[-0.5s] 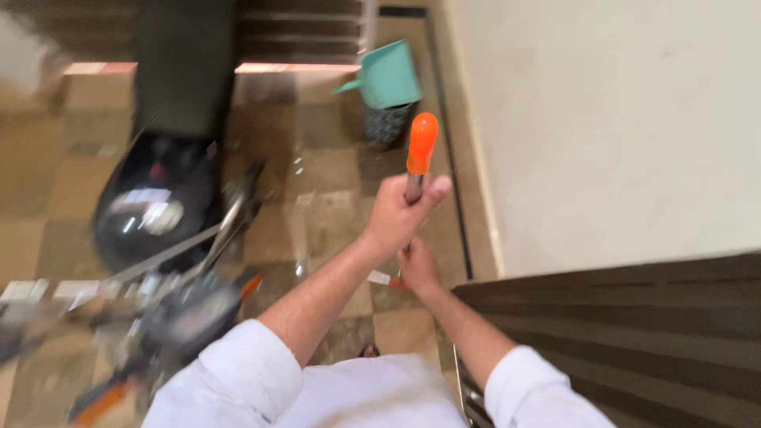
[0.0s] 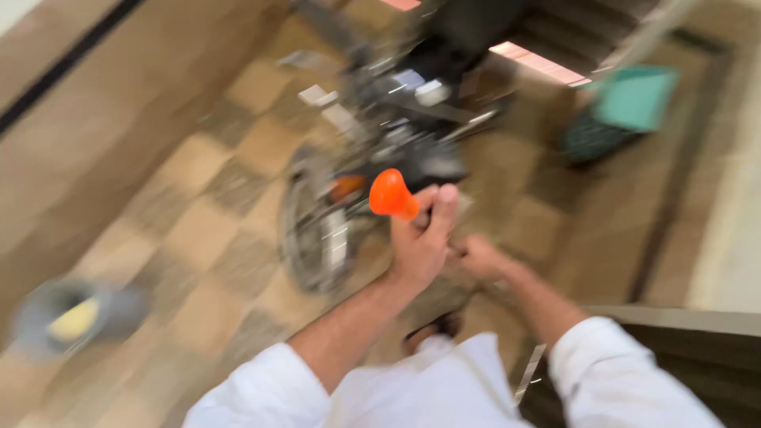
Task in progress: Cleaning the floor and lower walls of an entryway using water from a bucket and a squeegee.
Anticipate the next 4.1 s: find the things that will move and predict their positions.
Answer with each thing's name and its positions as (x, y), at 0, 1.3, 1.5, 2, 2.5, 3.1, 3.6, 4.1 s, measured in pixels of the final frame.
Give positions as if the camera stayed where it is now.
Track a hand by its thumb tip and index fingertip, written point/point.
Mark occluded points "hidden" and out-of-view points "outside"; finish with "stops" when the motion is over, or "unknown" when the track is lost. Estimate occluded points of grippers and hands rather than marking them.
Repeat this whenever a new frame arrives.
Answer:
floor squeegee with orange grip: (442, 241) outside outside outside outside (158, 102) (126, 71) (66, 174)
left hand: (454, 190)/(441, 224) outside outside outside outside (109, 43)/(124, 37) outside outside
right hand: (447, 258)/(453, 256) (14, 287)/(30, 281) outside outside (24, 223)/(39, 215) (185, 143)/(188, 149) (165, 124)/(172, 132) (115, 220)/(115, 220)

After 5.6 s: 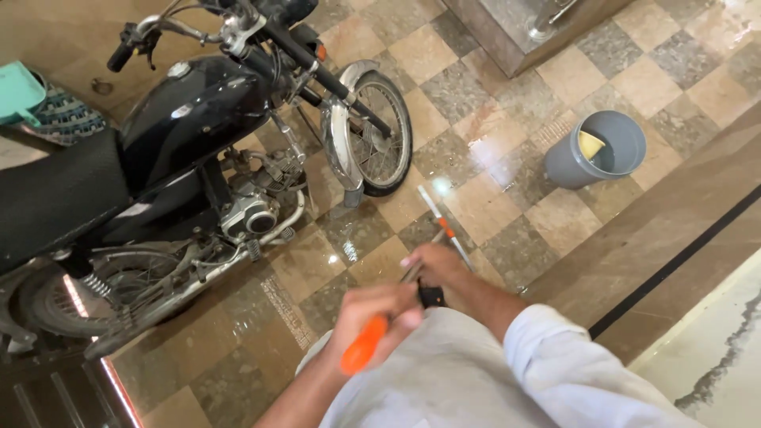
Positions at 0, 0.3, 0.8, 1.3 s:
floor squeegee with orange grip: (411, 275) (473, 225) (442, 241) (255, 369)
left hand: (419, 314)/(398, 321) (494, 229)/(476, 243) (442, 249)/(433, 265) outside
right hand: (406, 266)/(413, 267) (458, 227)/(470, 230) (433, 233)/(443, 241) (281, 341)/(289, 336)

